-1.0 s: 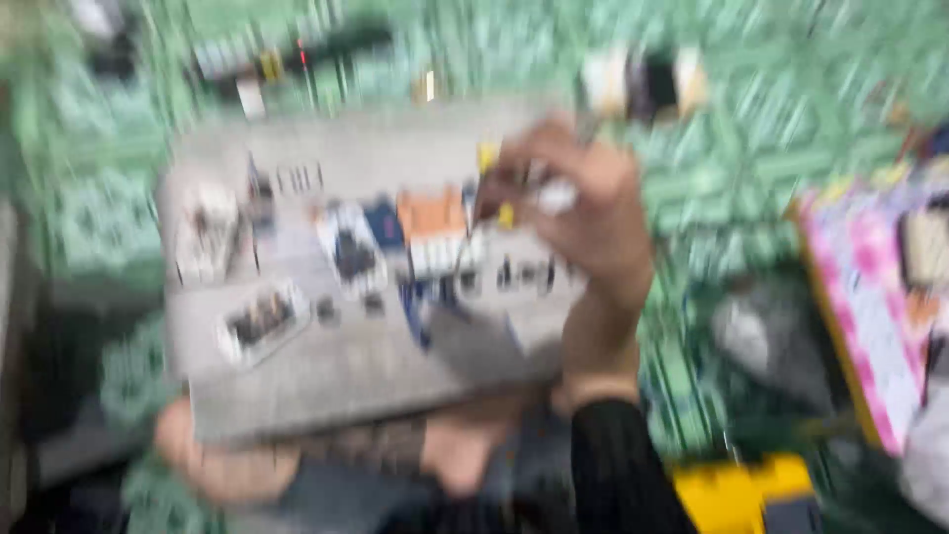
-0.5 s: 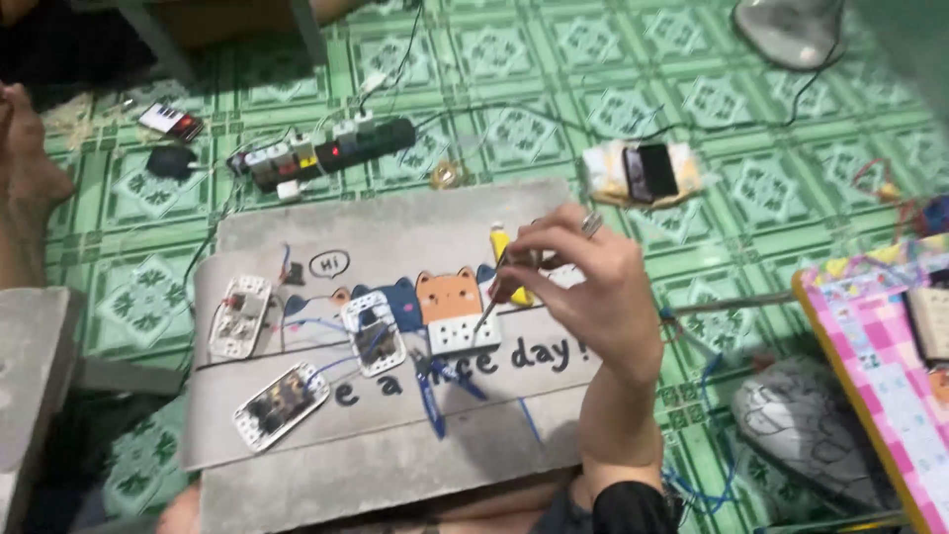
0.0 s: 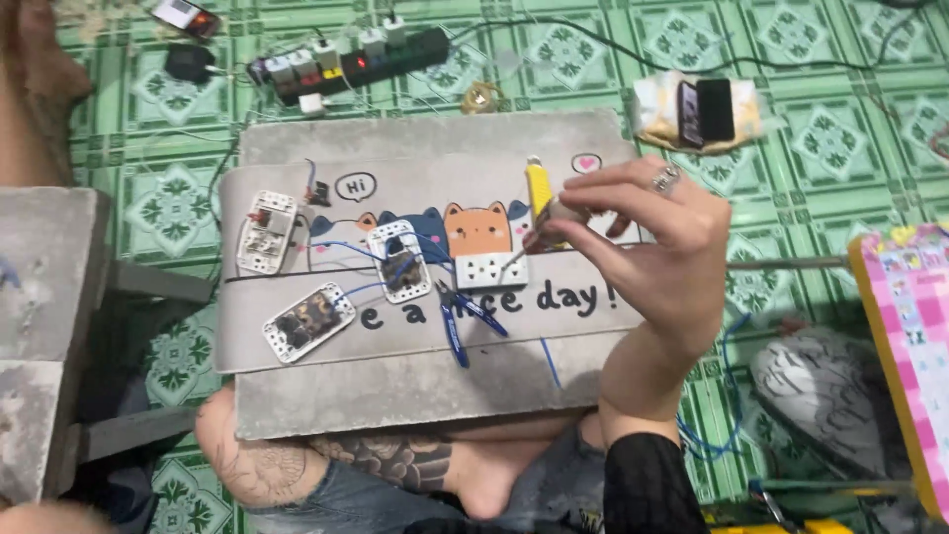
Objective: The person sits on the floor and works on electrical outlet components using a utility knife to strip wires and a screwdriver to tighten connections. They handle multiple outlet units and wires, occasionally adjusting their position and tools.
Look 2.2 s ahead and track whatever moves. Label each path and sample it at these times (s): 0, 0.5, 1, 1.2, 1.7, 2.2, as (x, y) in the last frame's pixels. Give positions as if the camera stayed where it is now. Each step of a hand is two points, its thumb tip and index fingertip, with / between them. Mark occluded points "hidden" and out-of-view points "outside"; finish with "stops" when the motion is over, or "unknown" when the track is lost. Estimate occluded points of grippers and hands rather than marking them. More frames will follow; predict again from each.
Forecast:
screwdriver with dark handle: (540, 239) (509, 240) (502, 208) (504, 207) (510, 214) (495, 222)
right hand: (552, 224)/(565, 191) (542, 248)/(527, 209) (534, 218)/(523, 175) (509, 226)/(516, 174) (506, 220)/(523, 195) (488, 221)/(482, 176)

